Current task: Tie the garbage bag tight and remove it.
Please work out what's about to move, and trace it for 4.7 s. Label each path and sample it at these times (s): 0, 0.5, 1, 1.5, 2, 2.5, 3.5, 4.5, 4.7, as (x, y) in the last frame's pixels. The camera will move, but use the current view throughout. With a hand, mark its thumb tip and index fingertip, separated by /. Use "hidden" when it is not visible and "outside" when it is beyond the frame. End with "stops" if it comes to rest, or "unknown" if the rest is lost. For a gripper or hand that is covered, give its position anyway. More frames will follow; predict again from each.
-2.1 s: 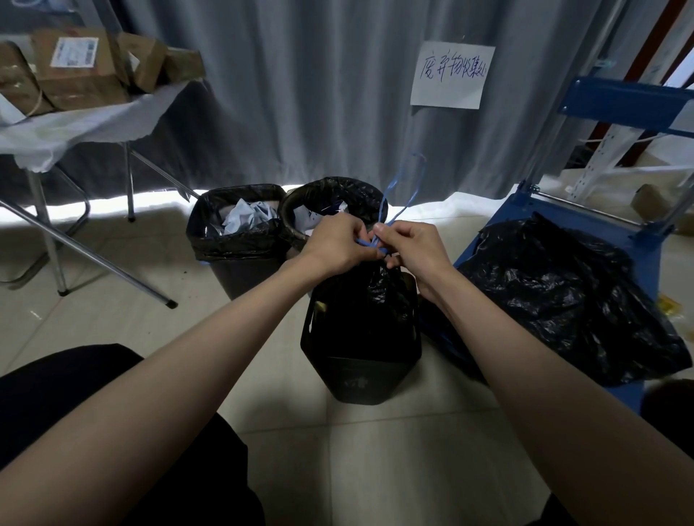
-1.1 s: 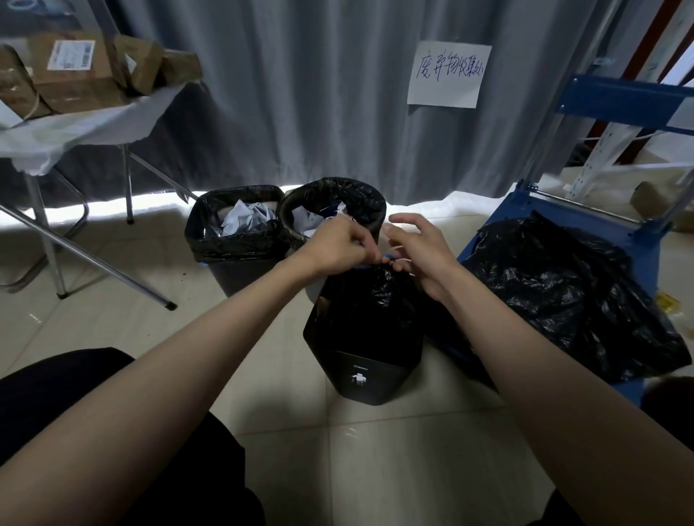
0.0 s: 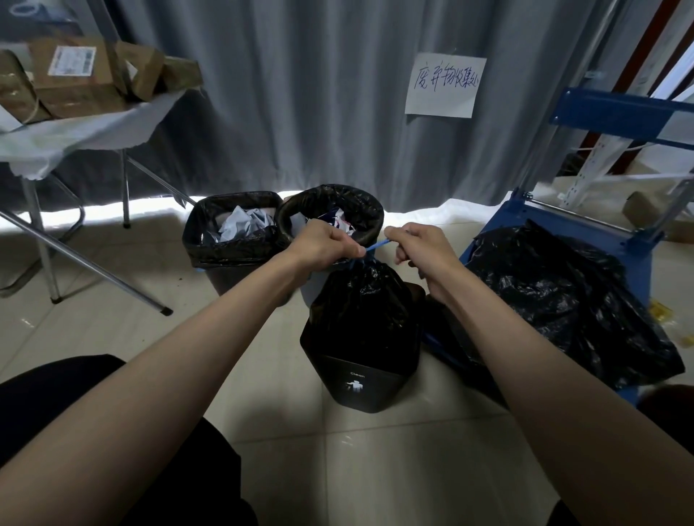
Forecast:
left hand: (364, 252)/(363, 251) (357, 252)/(360, 254) (363, 251)/(355, 254) (339, 269)/(334, 272) (371, 310)/(366, 302) (341, 288)/(350, 280) (367, 245)/(370, 240) (369, 241)/(347, 175) (366, 261)/(358, 245)
right hand: (388, 229)/(395, 248) (360, 267)/(378, 259) (386, 254)/(384, 262) (407, 294)/(401, 294) (395, 283)/(381, 287) (383, 281)/(376, 279) (374, 262)/(358, 259) (367, 253)/(368, 256) (371, 250)/(374, 253)

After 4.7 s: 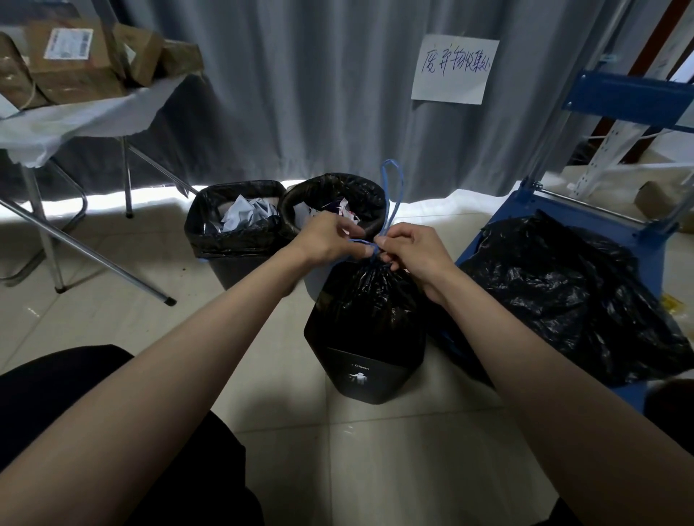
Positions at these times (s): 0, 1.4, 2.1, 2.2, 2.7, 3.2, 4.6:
left hand: (371, 252)/(363, 235) (366, 245)/(366, 246) (377, 255)/(365, 257) (376, 255)/(363, 257) (373, 254)/(370, 258) stops
right hand: (377, 241)/(380, 244) (384, 235)/(381, 236) (395, 229)/(396, 222) (399, 234)/(398, 224) (380, 265)/(369, 240) (386, 258)/(369, 240) (392, 256)/(381, 256)

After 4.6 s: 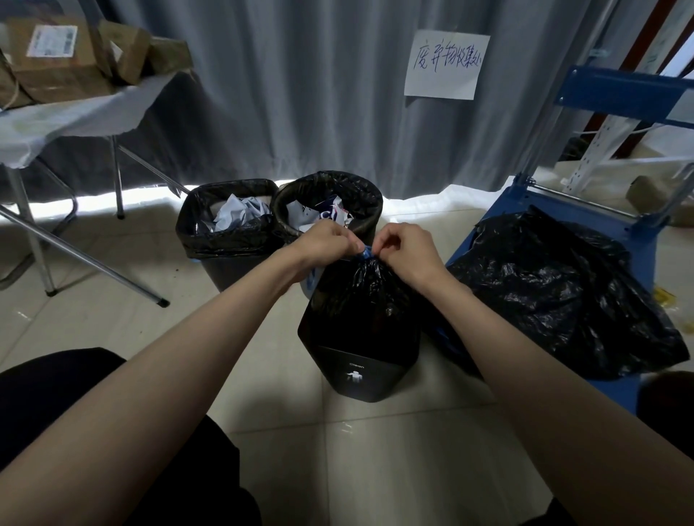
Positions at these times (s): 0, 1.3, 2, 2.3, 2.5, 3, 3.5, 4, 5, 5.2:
black garbage bag with blue drawstring: (363, 303) (362, 301) (362, 306) (362, 306) (362, 302) (365, 308) (364, 308) (362, 307) (372, 290) (375, 293)
left hand: (357, 246)/(363, 252) (353, 241)/(358, 244) (345, 231)/(347, 237) (346, 232)/(346, 238) (348, 232)/(346, 238) (360, 252)/(348, 267) (358, 253)/(342, 263) (366, 242)/(356, 256) (353, 280)/(345, 248) (333, 309)/(331, 267)
right hand: (385, 254)/(374, 253) (378, 250)/(379, 255) (375, 279)/(382, 280) (372, 278)/(384, 279) (371, 267)/(383, 271) (381, 269)/(377, 275) (377, 271)/(382, 274) (374, 289)/(376, 274) (407, 249)/(396, 245) (420, 251)/(412, 251)

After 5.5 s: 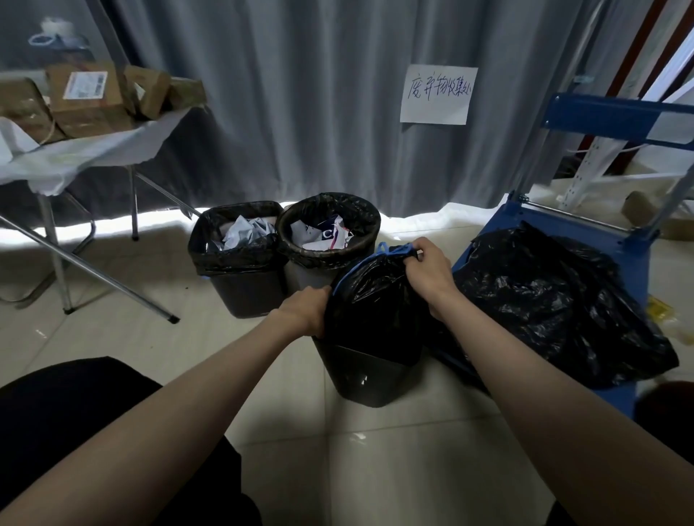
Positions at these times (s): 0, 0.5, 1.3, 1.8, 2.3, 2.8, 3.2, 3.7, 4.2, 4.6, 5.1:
black garbage bag with blue drawstring: (373, 304) (366, 293) (365, 286) (367, 287) (356, 304) (354, 301) (350, 301) (339, 285) (329, 268) (337, 212) (412, 161)
black square trash can with handle slots: (367, 354) (365, 353) (360, 351) (355, 349) (347, 354) (360, 362) (355, 365) (349, 368) (352, 373) (344, 347) (344, 347)
left hand: (320, 333)/(329, 299) (308, 313)/(309, 285) (301, 306)/(304, 313) (292, 313)/(298, 318) (367, 253)/(358, 237) (335, 247)/(345, 240) (340, 243)/(344, 239) (301, 224)/(303, 216) (289, 184)/(287, 177) (334, 114)/(334, 109) (430, 81)/(431, 88)
right hand: (413, 258)/(403, 255) (393, 236)/(385, 233) (395, 217)/(388, 215) (404, 218)/(393, 213) (365, 243)/(378, 241) (409, 294)/(406, 294) (417, 318)/(412, 316) (419, 314)/(409, 313) (411, 328)/(398, 313) (402, 217)/(401, 220) (435, 126)/(468, 91)

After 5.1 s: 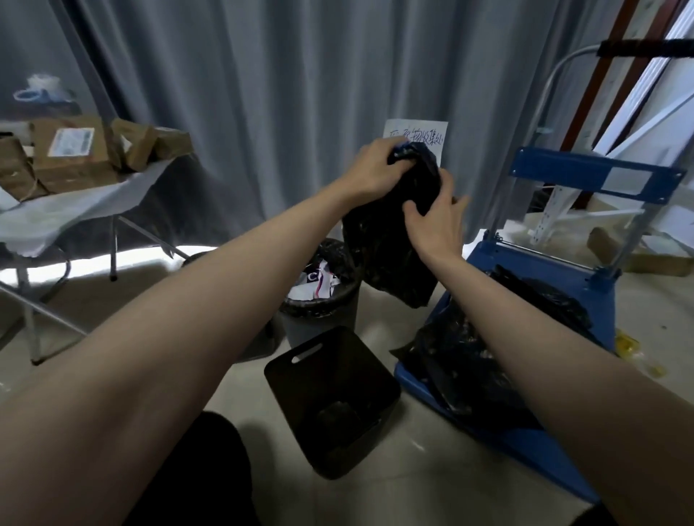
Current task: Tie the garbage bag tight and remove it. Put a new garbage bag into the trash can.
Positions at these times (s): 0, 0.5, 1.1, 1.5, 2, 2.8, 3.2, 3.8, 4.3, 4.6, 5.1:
black garbage bag with blue drawstring: (393, 230) (407, 242) (397, 305) stops
empty black garbage bag: (477, 363) (477, 363) (477, 363) (535, 307) (591, 317) (495, 330) (390, 351) (350, 412) (341, 392) (339, 396) (330, 404)
left hand: (407, 161)/(408, 164) (413, 202)/(416, 201) (411, 264)/(408, 238) (474, 308)/(468, 296) (516, 306)/(501, 308) (366, 199)/(377, 198) (348, 230)/(353, 223) (333, 363)/(335, 361) (325, 405)/(328, 400) (327, 393)/(325, 383) (290, 333)/(280, 336)
right hand: (413, 198)/(442, 168) (417, 223)/(427, 215) (442, 272)/(446, 258) (514, 316)/(520, 309) (534, 304)/(523, 305) (469, 286)/(500, 280) (385, 281)/(370, 288) (343, 367)/(339, 382) (337, 403)/(340, 403) (340, 380)/(343, 381) (396, 338)/(377, 347)

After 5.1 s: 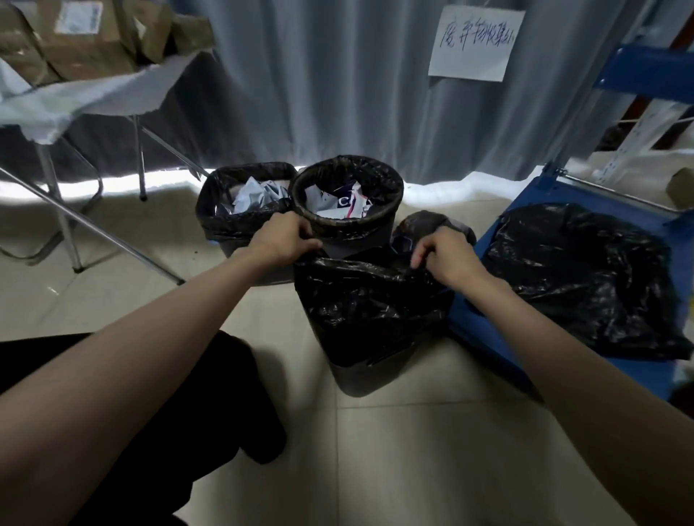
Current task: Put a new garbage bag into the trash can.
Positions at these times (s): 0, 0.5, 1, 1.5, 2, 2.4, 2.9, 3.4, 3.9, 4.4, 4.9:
left hand: (319, 246)/(308, 247) (366, 270)/(354, 267) (359, 295)/(366, 277) (365, 263)/(359, 246) (335, 248)/(336, 249) (325, 237)/(333, 231) (343, 244)/(334, 239) (348, 256)/(346, 253) (368, 347)/(364, 318) (361, 314)/(367, 307) (350, 355)/(350, 346)
right hand: (438, 259)/(415, 266) (429, 266)/(424, 265) (425, 259)/(408, 252) (420, 286)/(434, 283) (431, 276)/(420, 280) (446, 272)/(429, 257) (433, 285)/(426, 269) (405, 271)/(401, 269) (410, 349)/(405, 329) (413, 339)/(408, 325) (424, 344)/(418, 346)

